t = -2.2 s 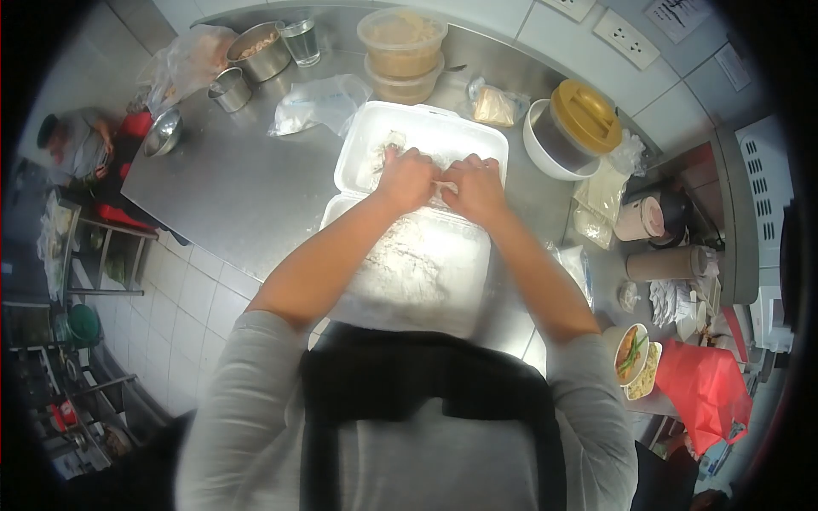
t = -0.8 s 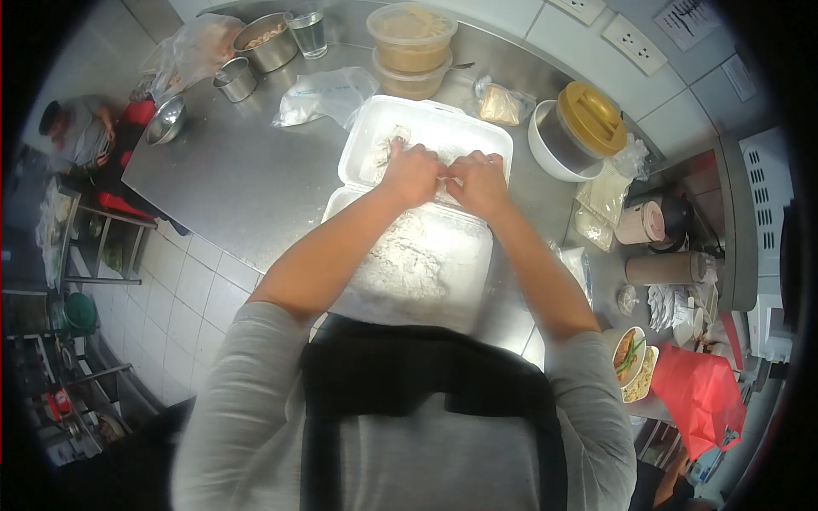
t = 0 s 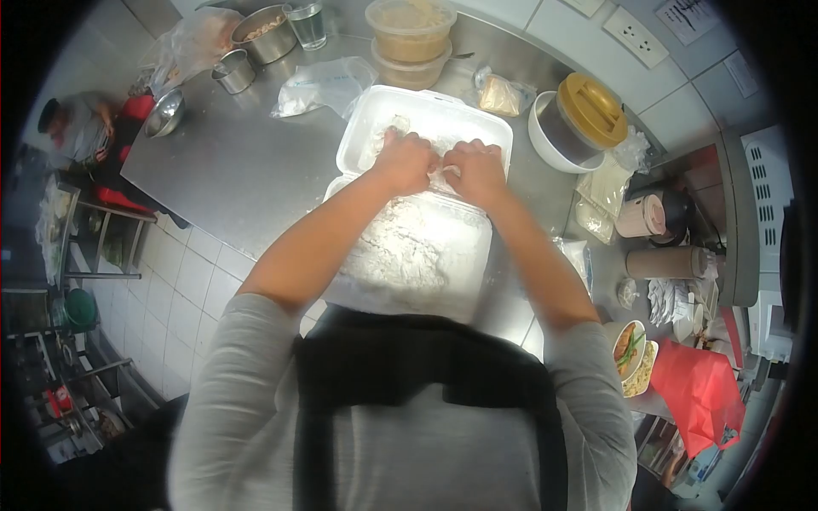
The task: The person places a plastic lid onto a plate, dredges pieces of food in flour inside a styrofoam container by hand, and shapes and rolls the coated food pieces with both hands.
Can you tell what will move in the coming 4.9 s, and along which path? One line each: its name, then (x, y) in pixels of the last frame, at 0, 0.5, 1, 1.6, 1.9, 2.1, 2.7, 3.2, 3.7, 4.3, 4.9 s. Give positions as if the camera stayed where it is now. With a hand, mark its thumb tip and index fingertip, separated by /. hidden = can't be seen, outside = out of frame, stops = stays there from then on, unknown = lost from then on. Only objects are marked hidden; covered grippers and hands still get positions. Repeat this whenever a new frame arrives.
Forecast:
small flour-coated food roll: (441, 175) (444, 169) (426, 165) (424, 161) (420, 161) (422, 147) (427, 149) (422, 152) (422, 145) (414, 152) (433, 151)
clear plastic sheet: (442, 185) (446, 183) (427, 188) (423, 183) (422, 185) (432, 185) (432, 185) (432, 185) (432, 185) (435, 178) (438, 171)
left hand: (421, 178)/(429, 171) (422, 173)/(431, 168) (421, 176)/(412, 153) (406, 172)/(412, 150) (406, 169)/(416, 148) (415, 153)/(419, 142) (414, 159)/(420, 145) (415, 155)/(421, 145) (417, 153)/(418, 135) (407, 167)/(409, 143) (424, 168)/(433, 141)
right hand: (451, 175)/(449, 165) (457, 155)/(455, 150) (438, 173)/(434, 161) (428, 170)/(427, 155) (427, 175)/(423, 155) (428, 165)/(426, 147) (431, 156)/(429, 138) (429, 155)/(425, 142) (437, 161)/(437, 136) (421, 164)/(422, 148) (459, 179)/(454, 159)

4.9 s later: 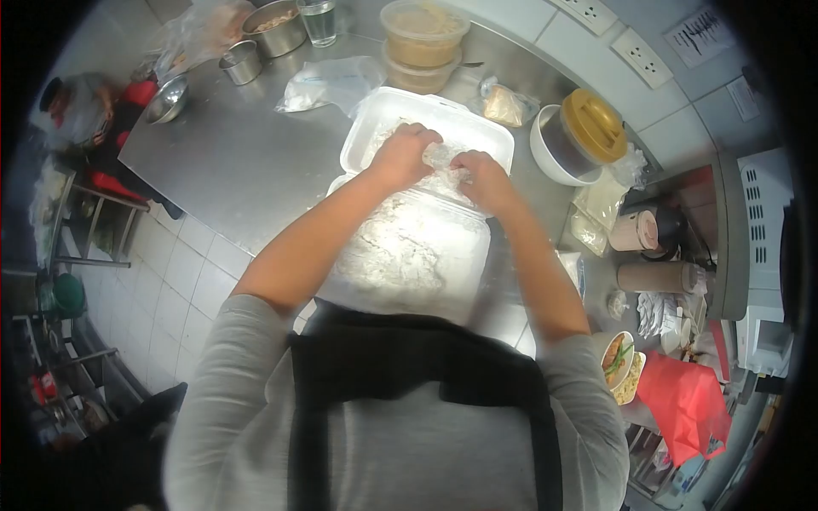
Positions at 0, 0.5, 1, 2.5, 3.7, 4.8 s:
large flour-coated food roll: (399, 126) (399, 126) (403, 129) (436, 150) stops
clear plastic sheet: (444, 176) (429, 150) (448, 192) stops
left hand: (427, 173)/(438, 146) (393, 123)/(399, 108) (393, 145)/(389, 126) (419, 148)/(428, 136) (431, 163)/(433, 132) (429, 151)/(428, 150)
right hand: (461, 185)/(457, 166) (447, 145)/(450, 125) (423, 128)/(409, 118) (443, 151)/(444, 130) (455, 154)/(453, 133) (447, 156)/(444, 145)

